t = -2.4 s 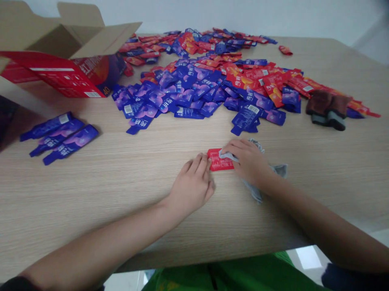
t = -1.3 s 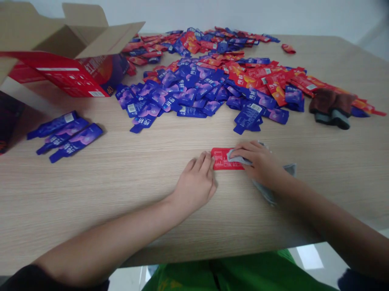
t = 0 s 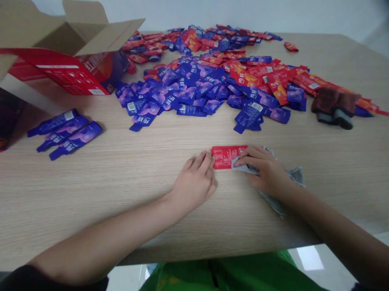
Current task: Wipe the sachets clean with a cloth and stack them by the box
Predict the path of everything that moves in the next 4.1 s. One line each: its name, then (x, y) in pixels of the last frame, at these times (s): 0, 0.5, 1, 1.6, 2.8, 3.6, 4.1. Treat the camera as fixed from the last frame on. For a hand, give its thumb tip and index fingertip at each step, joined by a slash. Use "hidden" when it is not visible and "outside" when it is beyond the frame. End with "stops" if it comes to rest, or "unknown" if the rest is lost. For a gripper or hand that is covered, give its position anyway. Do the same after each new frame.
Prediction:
grey cloth: (270, 176) (244, 169) (255, 169) (244, 165) (262, 176) (253, 169) (254, 172)
red sachet: (228, 158) (225, 157) (224, 156) (221, 163) (225, 154) stops
right hand: (247, 170)/(234, 168) (229, 151)/(219, 147) (237, 159)/(222, 151) (220, 157)/(208, 149) (243, 162)/(230, 160) (240, 150)/(228, 147) (240, 148)/(229, 145)

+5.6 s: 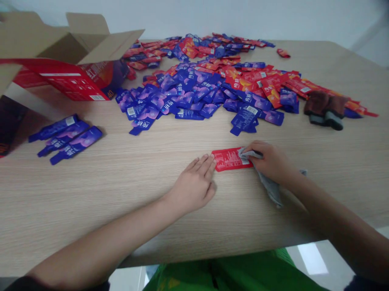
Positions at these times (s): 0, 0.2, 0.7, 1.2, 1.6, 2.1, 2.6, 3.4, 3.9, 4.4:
grey cloth: (267, 179) (270, 175) (262, 176) (259, 172) (264, 176) (262, 176) (269, 180) (273, 178) (276, 177) (246, 174)
red sachet: (230, 159) (232, 159) (229, 159) (230, 160) (229, 160) (231, 160) (228, 158) (222, 145) (202, 130) (63, 149)
left hand: (213, 184)/(216, 163) (214, 185)/(217, 163) (213, 184)/(216, 163) (214, 184)/(216, 163) (213, 184)/(217, 163) (212, 182)/(216, 164) (210, 182)/(216, 164) (221, 163)/(220, 155) (186, 137)/(189, 139) (30, 152)/(20, 151)
right hand: (250, 156)/(243, 156) (250, 151)/(244, 150) (245, 158)/(235, 158) (240, 151)/(232, 150) (244, 160)/(232, 160) (246, 154)/(237, 152) (252, 161)/(243, 161) (257, 153)/(251, 153) (263, 148)/(259, 147) (231, 150)/(229, 150)

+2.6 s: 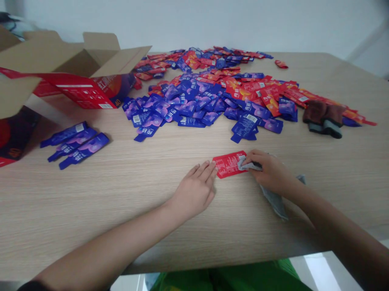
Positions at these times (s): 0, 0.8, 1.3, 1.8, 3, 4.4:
grey cloth: (270, 188) (274, 186) (276, 185) (247, 181) (261, 180) (272, 182)
red sachet: (229, 165) (223, 152) (204, 138) (76, 154) (106, 137) (106, 137)
left hand: (212, 188)/(218, 171) (222, 169)/(222, 162) (189, 145)/(192, 147) (45, 157)/(35, 156) (213, 114)/(209, 106) (240, 162)/(234, 166)
right hand: (253, 169)/(244, 168) (257, 161)/(252, 160) (263, 156)/(259, 155) (232, 157)/(230, 157) (249, 158)/(243, 154) (257, 161)/(248, 156)

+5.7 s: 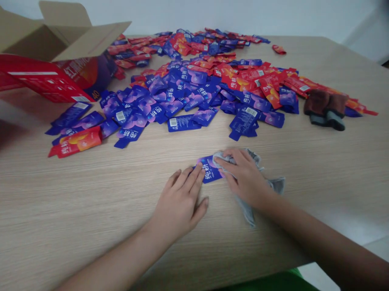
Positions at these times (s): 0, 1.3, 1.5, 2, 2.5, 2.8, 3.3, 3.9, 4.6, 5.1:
grey cloth: (248, 184) (272, 192) (248, 186) (266, 193) (240, 188) (258, 195) (239, 190) (260, 200) (250, 187) (249, 177)
purple sachet: (213, 167) (223, 170) (221, 170) (224, 175) (213, 169) (218, 168) stops
right hand: (225, 170)/(214, 161) (247, 162)/(240, 163) (225, 158)/(218, 158) (241, 167)/(234, 169) (216, 171)/(208, 171) (233, 173)/(225, 172) (222, 164)/(216, 163) (243, 170)/(236, 169) (230, 160)/(225, 162) (221, 164)/(215, 164)

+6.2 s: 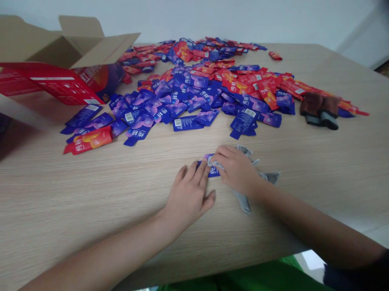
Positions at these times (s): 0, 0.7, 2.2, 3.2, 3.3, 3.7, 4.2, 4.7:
grey cloth: (242, 178) (261, 186) (257, 182) (258, 182) (248, 182) (265, 188) (246, 171) (261, 181)
purple sachet: (215, 165) (222, 164) (223, 166) (222, 166) (219, 165) (222, 164) (213, 169) (224, 164)
right hand: (218, 164)/(212, 163) (236, 158)/(232, 159) (236, 159)/(230, 160) (236, 163)/(229, 162) (226, 166)/(219, 165) (241, 171)/(231, 170) (218, 164)/(208, 160) (240, 159)/(231, 153)

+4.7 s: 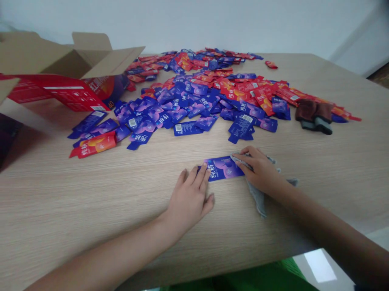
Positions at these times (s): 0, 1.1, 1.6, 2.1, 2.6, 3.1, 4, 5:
grey cloth: (258, 184) (250, 180) (260, 188) (253, 182) (245, 181) (262, 189) (259, 182) (250, 176)
purple sachet: (223, 168) (214, 169) (223, 168) stops
right hand: (238, 163)/(230, 157) (220, 172)/(208, 167) (239, 161)/(231, 158) (228, 170)/(215, 163) (231, 158)/(223, 151) (241, 169)/(233, 168) (240, 160)/(234, 161) (230, 155)/(223, 156)

